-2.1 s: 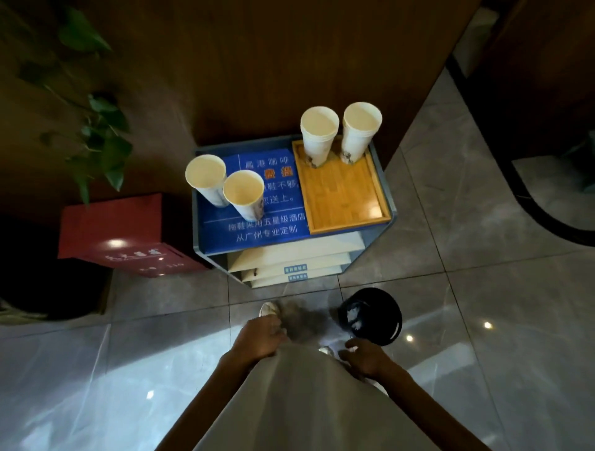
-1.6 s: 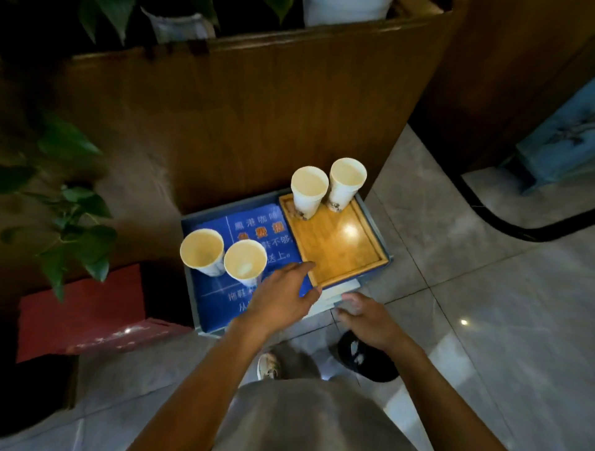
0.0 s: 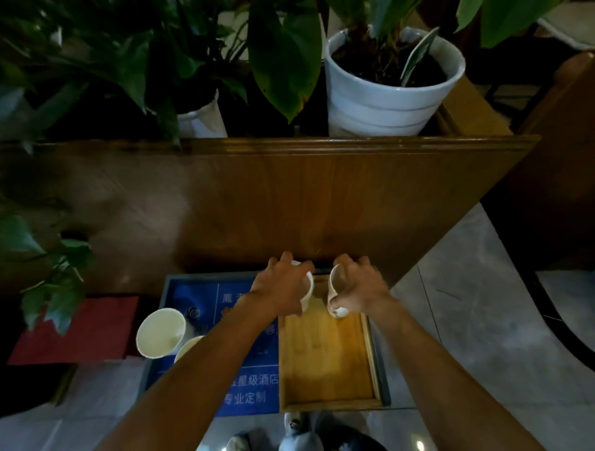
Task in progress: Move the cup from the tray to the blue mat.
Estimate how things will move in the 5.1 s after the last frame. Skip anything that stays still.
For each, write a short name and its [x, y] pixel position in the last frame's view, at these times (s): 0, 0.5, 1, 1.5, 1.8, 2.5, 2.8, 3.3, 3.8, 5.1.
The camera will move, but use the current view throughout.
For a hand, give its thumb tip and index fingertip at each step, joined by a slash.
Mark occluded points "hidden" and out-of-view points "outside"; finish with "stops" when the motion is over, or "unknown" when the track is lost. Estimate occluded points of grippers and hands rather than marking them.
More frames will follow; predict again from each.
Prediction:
white printed paper cup stack: [303, 286] [231, 300] [87, 335] [107, 343] [134, 339] [154, 364] [161, 368] [156, 371] [171, 369] [159, 300]
white printed paper cup stack: [338, 290] [297, 294] [183, 330] [162, 356] [190, 356] [212, 365] [214, 370] [214, 371] [206, 366] [197, 294]
white paper cup: [164, 333] [164, 333] [164, 333] [164, 333] [164, 333] [171, 374] [176, 375] [174, 375] [186, 374] [176, 313]
white paper cup: [188, 349] [188, 349] [188, 349] [188, 349] [188, 349] [217, 384] [216, 385] [217, 386] [209, 378] [202, 310]
left hand: [301, 316]/[310, 270] [230, 331]/[235, 271] [90, 375]/[89, 293] [105, 375]/[110, 311] [134, 368]/[143, 310] [149, 411]/[164, 344] [154, 415]/[170, 348] [156, 418]/[171, 341] [165, 412]/[177, 349] [162, 333]/[163, 284]
right hand: [329, 308]/[336, 266] [289, 314]/[302, 263] [168, 358]/[184, 285] [144, 385]/[161, 318] [171, 385]/[191, 320] [203, 408]/[207, 338] [202, 412]/[213, 344] [208, 420]/[208, 339] [197, 407]/[207, 335] [189, 323]/[202, 273]

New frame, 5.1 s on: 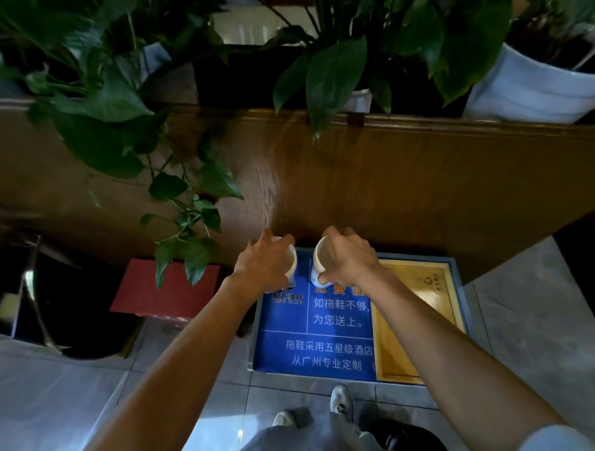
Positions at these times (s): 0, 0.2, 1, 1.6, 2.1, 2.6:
white printed paper cup stack: [287, 261] [286, 251] [289, 240] stops
white printed paper cup stack: [322, 259] [319, 249] [309, 241] stops
white paper cup: [289, 277] [288, 265] [290, 250] stops
white paper cup: [319, 276] [316, 264] [308, 252] [307, 254] [314, 257] [313, 258]
left hand: [291, 290]/[292, 247] [289, 282]/[290, 241] [287, 267]/[294, 226] [290, 268]/[294, 219] [288, 267]/[292, 227] [290, 265]/[294, 221]
right hand: [318, 284]/[326, 241] [314, 272]/[322, 231] [304, 263]/[315, 230] [301, 268]/[312, 223] [309, 265]/[313, 229] [300, 264]/[315, 225]

